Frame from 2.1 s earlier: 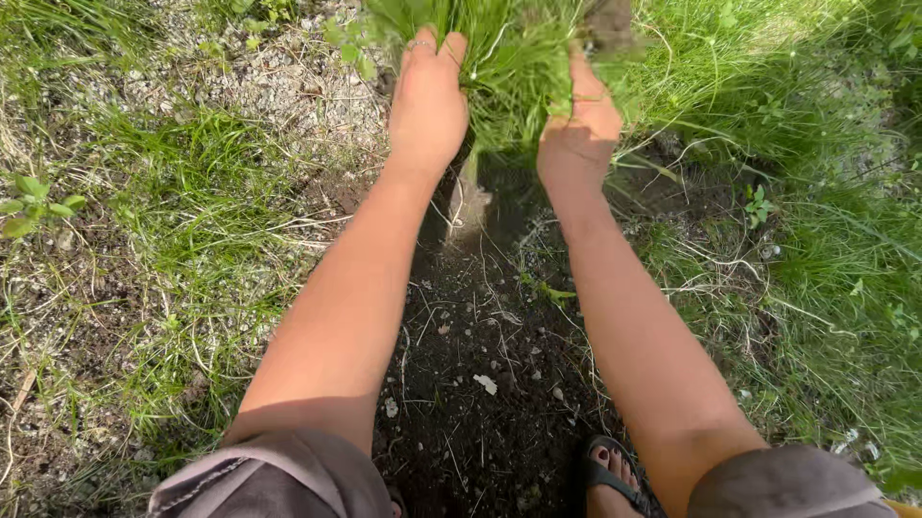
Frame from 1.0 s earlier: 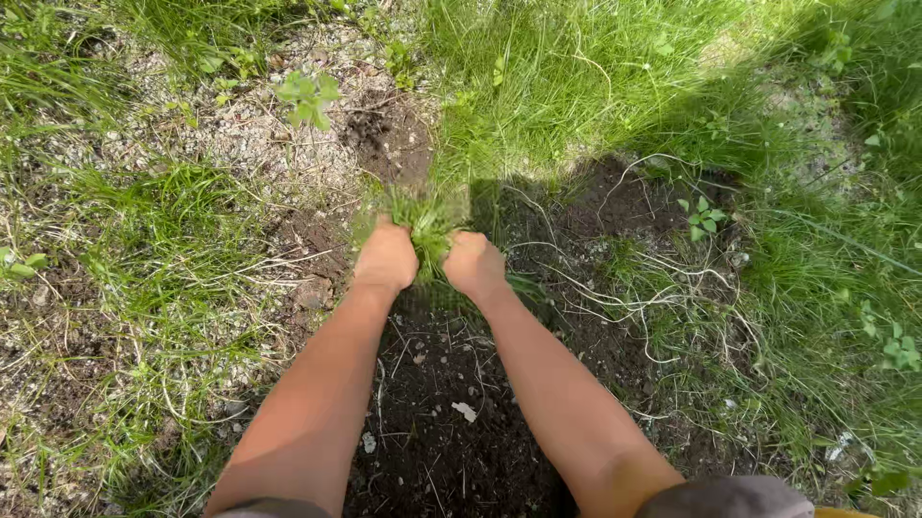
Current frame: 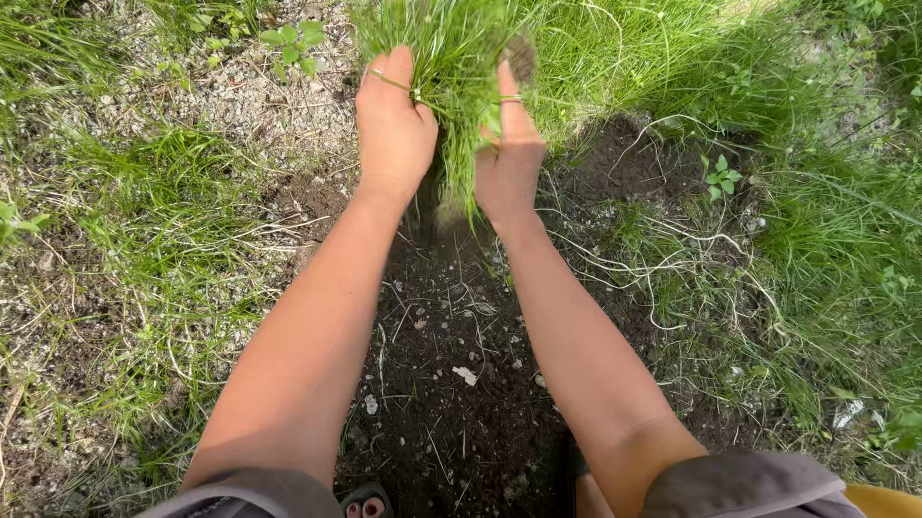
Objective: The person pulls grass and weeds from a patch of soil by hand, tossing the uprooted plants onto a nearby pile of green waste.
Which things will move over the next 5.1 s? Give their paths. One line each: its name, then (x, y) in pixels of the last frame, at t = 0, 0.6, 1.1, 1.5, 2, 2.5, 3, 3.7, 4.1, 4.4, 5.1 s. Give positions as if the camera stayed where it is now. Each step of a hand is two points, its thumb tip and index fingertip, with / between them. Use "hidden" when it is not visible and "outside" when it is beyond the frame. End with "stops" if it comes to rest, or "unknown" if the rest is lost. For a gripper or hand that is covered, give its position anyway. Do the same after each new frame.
large bunch of green grass: (454, 72) (440, 180) (413, 237) (429, 94) (409, 217) (454, 211) (411, 207) (404, 204) (381, 177) (354, 188) (338, 178)
grass clump with soil: hidden hidden hidden hidden hidden hidden (468, 77) (487, 117) (451, 88) (435, 178) (420, 176)
left hand: (411, 110)/(410, 84) (407, 158)/(398, 135) (356, 234)/(351, 236) (341, 13)/(320, 11) (369, 204)/(352, 194) (432, 211)/(424, 165) (383, 222)/(375, 187) (374, 223)/(357, 187) (364, 189)/(329, 160) (329, 201)/(291, 174) (332, 205)/(275, 175)
right hand: (495, 143)/(496, 76) (470, 160)/(457, 144) (478, 228)/(480, 211) (498, 67)/(493, 31) (471, 226)/(465, 208) (437, 224)/(464, 213) (459, 132)/(446, 92) (508, 123)/(511, 126) (477, 148)/(472, 138) (463, 139)/(466, 146) (464, 164)/(463, 163)

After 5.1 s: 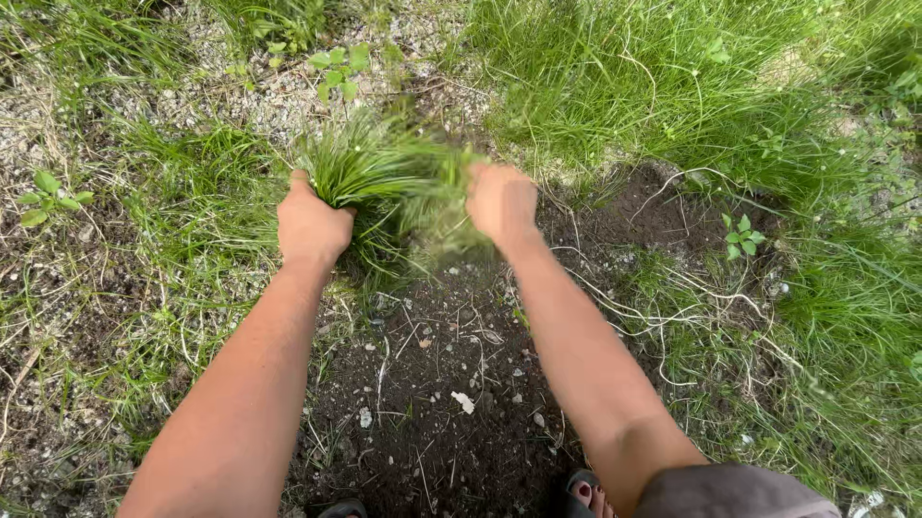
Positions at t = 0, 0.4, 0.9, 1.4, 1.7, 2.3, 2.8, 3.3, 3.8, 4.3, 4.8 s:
large bunch of green grass: (360, 187) (350, 181) (358, 177) (397, 201) (436, 220) (350, 231) (369, 215) (335, 180) (329, 188) (337, 184) (461, 345)
grass clump with soil: (439, 194) (482, 111) (518, 74) (448, 216) hidden hidden hidden hidden hidden hidden hidden
grass tuft with roots: hidden hidden hidden hidden (551, 148) (577, 129) (546, 152) (555, 66) (438, 175) (467, 200) hidden
left hand: (350, 212)/(301, 177) (346, 211)/(297, 184) (353, 206)/(310, 177) (368, 226)/(350, 180) (439, 256)/(426, 202) (381, 246)/(360, 236) (397, 230)/(363, 227) (348, 203)/(321, 200) (336, 208)/(306, 208) (351, 202)/(320, 201) (483, 388)/(516, 307)
right hand: (483, 188)/(482, 187) (491, 187)/(491, 179) (562, 63)/(555, 26) (465, 239)/(470, 240) (440, 220)/(438, 220) (578, 165)/(576, 149) (565, 181)/(561, 182) (593, 37)/(597, 55) (485, 141)/(483, 154) (486, 227)/(492, 230) (564, 289)/(509, 309)

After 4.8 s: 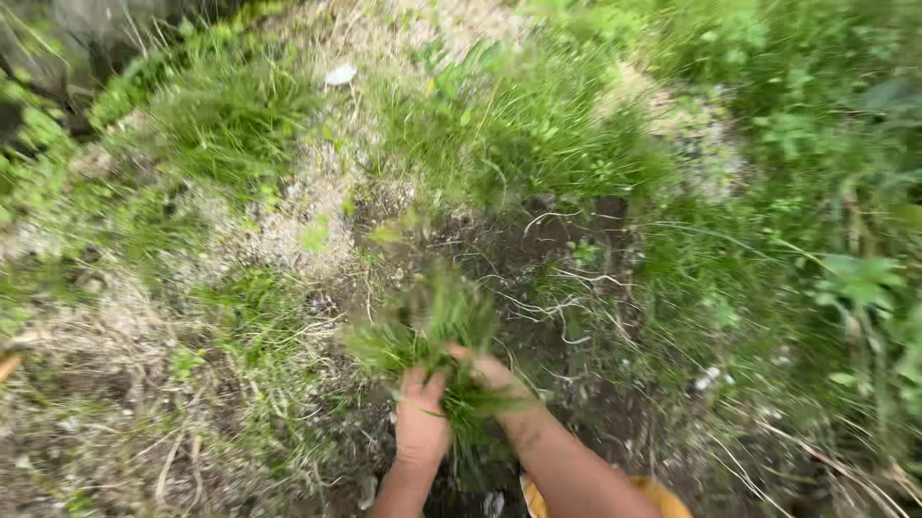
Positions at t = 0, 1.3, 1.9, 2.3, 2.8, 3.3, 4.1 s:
large bunch of green grass: (439, 353) outside outside outside outside outside hidden
left hand: (433, 400)/(438, 365) outside unknown
right hand: (459, 348)/(442, 355) outside unknown

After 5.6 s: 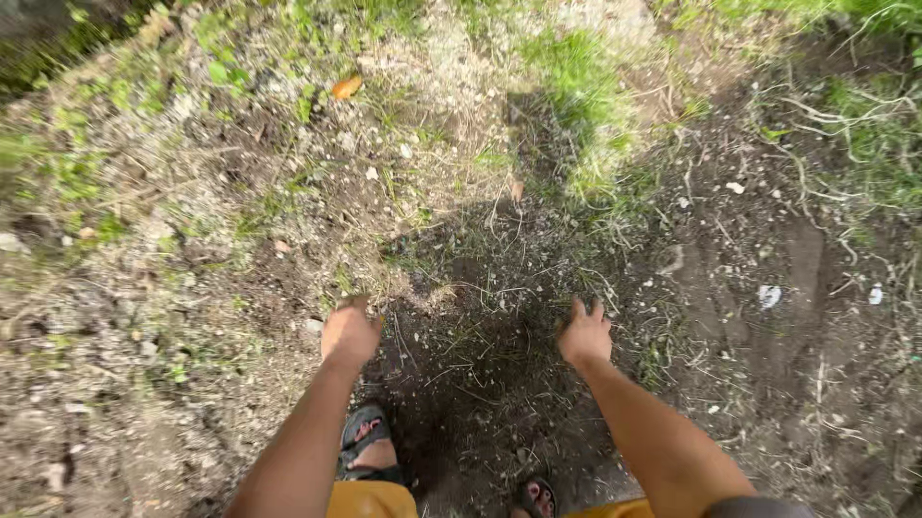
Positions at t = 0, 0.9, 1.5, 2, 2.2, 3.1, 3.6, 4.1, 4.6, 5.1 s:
small handful of thin weeds: hidden (375, 261) (326, 291) (344, 264) (372, 273) (416, 290) (458, 346) (499, 334) (471, 320) (475, 327)
left hand: (381, 320)/(367, 294) (346, 243)/(352, 242) (327, 299)/(318, 295) (343, 271)/(336, 281) (374, 285)/(373, 290) (414, 304)/(417, 303) (453, 356)/(452, 347) (486, 338)/(485, 338) (406, 346)/(427, 337) (417, 311)/(411, 291)
right hand: (559, 325)/(575, 297) (463, 270)/(464, 260) (466, 253)/(462, 247) (473, 320)/(480, 317) (466, 324)/(479, 323) (502, 350)/(516, 340) (510, 328)/(516, 335) (500, 328)/(489, 332) (477, 317)/(474, 316) (475, 329)/(482, 332)

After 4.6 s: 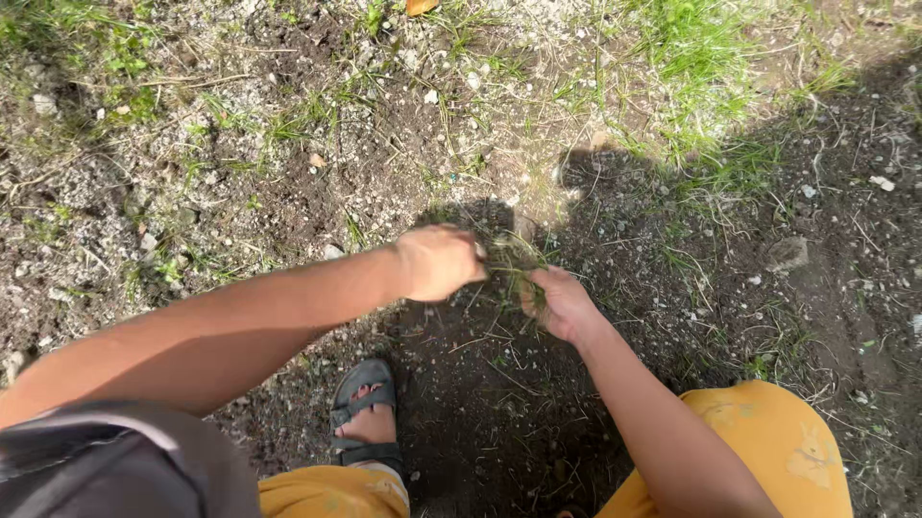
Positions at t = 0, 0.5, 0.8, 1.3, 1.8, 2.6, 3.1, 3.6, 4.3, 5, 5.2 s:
small handful of thin weeds: (519, 281) (521, 293) (526, 240) (506, 184) stops
left hand: (436, 273)/(464, 273) (454, 263)/(450, 241) (460, 197)/(457, 203) (345, 103)/(337, 60) (408, 106)/(410, 92) (334, 105)/(340, 105) (291, 133)/(270, 133) (349, 126)/(339, 92) (363, 130)/(367, 127) (245, 173)/(252, 168) (249, 160)/(256, 159)
right hand: (529, 273)/(525, 273) (523, 293)/(530, 299) (529, 248)/(538, 262) (431, 231)/(439, 194) (418, 224)/(430, 189) (419, 221)/(432, 187) (420, 221)/(432, 187) (420, 221)/(432, 189) stops

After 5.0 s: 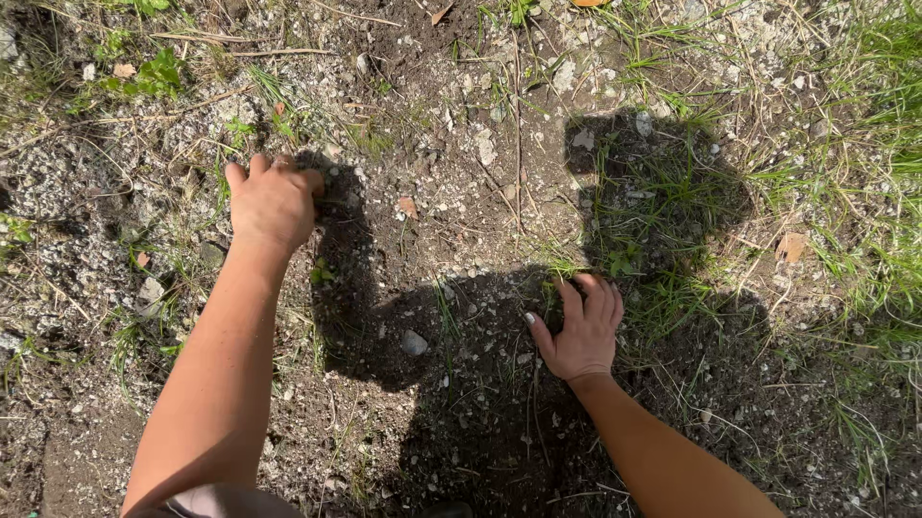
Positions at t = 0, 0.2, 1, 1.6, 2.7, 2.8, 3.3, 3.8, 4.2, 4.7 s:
left hand: (298, 201)/(306, 190) (309, 187)/(317, 183) (544, 314)/(566, 288) (197, 328)/(203, 319) (409, 385)/(408, 372) (439, 414)/(457, 379) (336, 335)/(304, 325) (353, 274)/(333, 260) (258, 168)/(259, 169) (263, 120)/(266, 110)
right hand: (535, 316)/(560, 280) (536, 317)/(562, 282) (602, 406)/(613, 391) (514, 396)/(521, 379) (497, 235)/(496, 242) (553, 237)/(556, 237) (471, 296)/(477, 281) (487, 293)/(487, 282) (492, 265)/(492, 254) (503, 174)/(474, 177)

